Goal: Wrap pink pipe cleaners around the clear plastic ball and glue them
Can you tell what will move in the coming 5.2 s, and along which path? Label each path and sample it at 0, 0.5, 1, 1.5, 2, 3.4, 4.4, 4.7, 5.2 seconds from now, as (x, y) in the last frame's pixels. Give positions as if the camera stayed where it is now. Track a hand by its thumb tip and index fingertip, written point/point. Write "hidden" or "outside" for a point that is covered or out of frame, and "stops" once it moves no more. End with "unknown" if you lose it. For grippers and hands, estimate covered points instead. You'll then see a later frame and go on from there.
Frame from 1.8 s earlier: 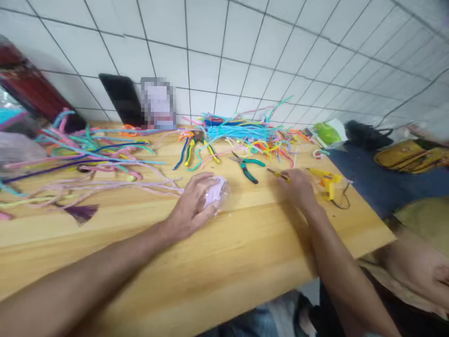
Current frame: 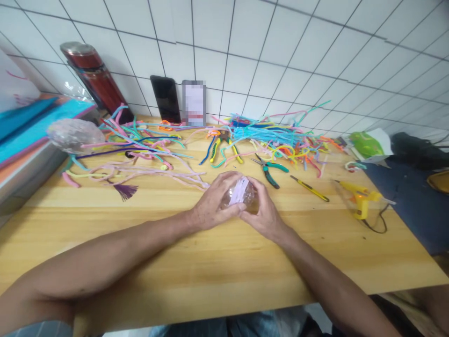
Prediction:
yellow utility knife: (311, 190) (311, 190) (317, 187) (265, 204) (262, 202) stops
right hand: (236, 209)/(246, 177) (295, 189)/(294, 180) (317, 188)/(313, 188) (265, 207)/(261, 205) (261, 206)/(259, 205) (260, 209)/(255, 205) stops

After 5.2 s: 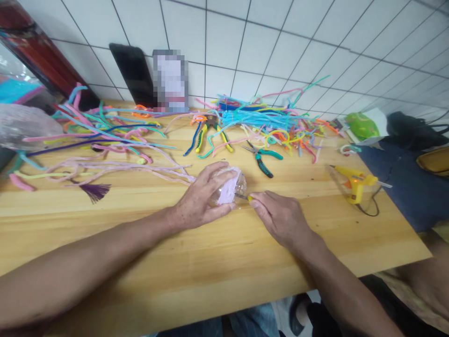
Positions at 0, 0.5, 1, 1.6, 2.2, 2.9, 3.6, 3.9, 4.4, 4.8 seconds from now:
yellow utility knife: (251, 199) (251, 199) (250, 199) (265, 193) (304, 171) (310, 180) stops
left hand: (231, 204)/(238, 173) (232, 204)/(238, 174) (232, 205)/(239, 174) (233, 204)/(239, 173) (233, 204)/(238, 172) (231, 203)/(237, 169) (225, 194)/(235, 167) (228, 193)/(236, 169) stops
right hand: (253, 201)/(246, 197) (252, 200)/(245, 197) (252, 201)/(245, 197) (265, 195)/(256, 192) (292, 170)/(296, 161) (234, 207)/(236, 167) (229, 201)/(235, 164) stops

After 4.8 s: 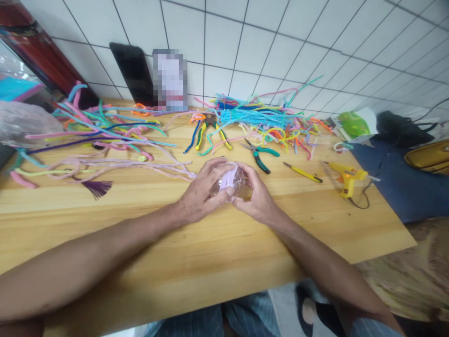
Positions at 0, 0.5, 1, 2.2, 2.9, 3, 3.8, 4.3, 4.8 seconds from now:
left hand: (229, 190)/(237, 167) (229, 190)/(238, 168) (229, 191)/(237, 169) (231, 191)/(236, 172) (229, 193)/(230, 159) (229, 193)/(226, 156) (228, 194)/(232, 166) stops

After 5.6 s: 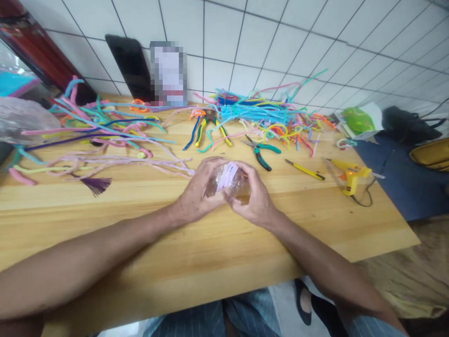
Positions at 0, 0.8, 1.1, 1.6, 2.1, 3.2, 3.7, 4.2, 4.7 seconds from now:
green-handled needle-nose pliers: (260, 151) (260, 151) (260, 151) (260, 151) (260, 151) (276, 164) (260, 198) stops
right hand: (226, 195)/(233, 163) (227, 197)/(233, 165) (228, 196)/(233, 165) (231, 191)/(233, 167) (232, 191)/(233, 168) (272, 172)/(269, 165) (264, 199)/(263, 205) (258, 199)/(262, 209) (260, 198)/(264, 209)

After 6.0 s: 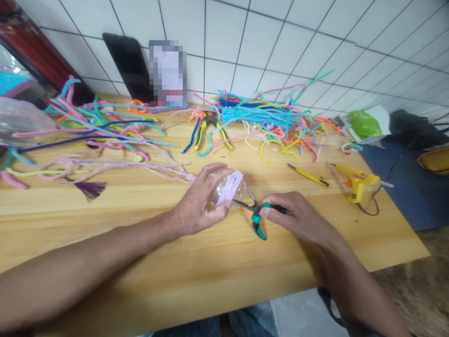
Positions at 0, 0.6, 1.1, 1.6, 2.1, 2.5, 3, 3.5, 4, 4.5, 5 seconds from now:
green-handled needle-nose pliers: (259, 212) (257, 211) (256, 213) (256, 213) (275, 174) (263, 183) stops
pale pink pipe cleaner: (136, 165) (136, 165) (136, 165) (136, 165) (136, 165) (136, 165) (125, 162) (81, 153) (20, 100) (295, 134) (289, 155)
left hand: (226, 200)/(237, 173) (226, 200)/(237, 173) (226, 200)/(236, 173) (226, 201)/(236, 174) (230, 204)/(238, 174) (238, 208)/(242, 176) (240, 205)/(243, 176) (240, 205)/(243, 176) (239, 205)/(240, 175) (230, 202)/(237, 174) (226, 200)/(237, 173)
right hand: (259, 209)/(262, 219) (258, 209)/(262, 219) (256, 207)/(263, 219) (255, 210)/(269, 221) (276, 166)/(281, 178) (212, 148)/(213, 154) (169, 162)/(170, 164) (150, 152)/(150, 155) (106, 117)/(137, 117) (260, 161)/(264, 155) (256, 174)/(254, 176)

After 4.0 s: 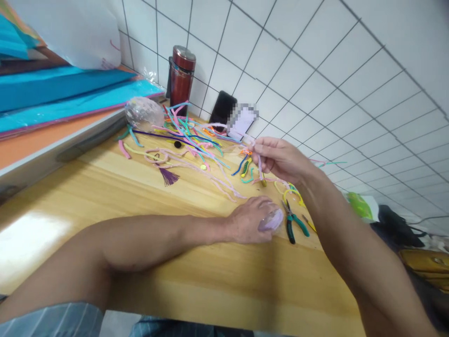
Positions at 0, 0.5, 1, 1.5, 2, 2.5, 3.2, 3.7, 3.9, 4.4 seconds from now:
pale pink pipe cleaner: (235, 139) (344, 201) (340, 211) (326, 188) (330, 187) (321, 202) (336, 217) (327, 216) (332, 221) (327, 220)
left hand: (272, 233)/(278, 210) (265, 228)/(279, 209) stops
right hand: (247, 152)/(250, 153) (303, 206)/(303, 203) (304, 214)/(295, 215) (291, 212)/(295, 222) (290, 212)/(293, 221) (286, 216)/(291, 218) (290, 219)/(295, 221) (279, 223)/(280, 222) stops

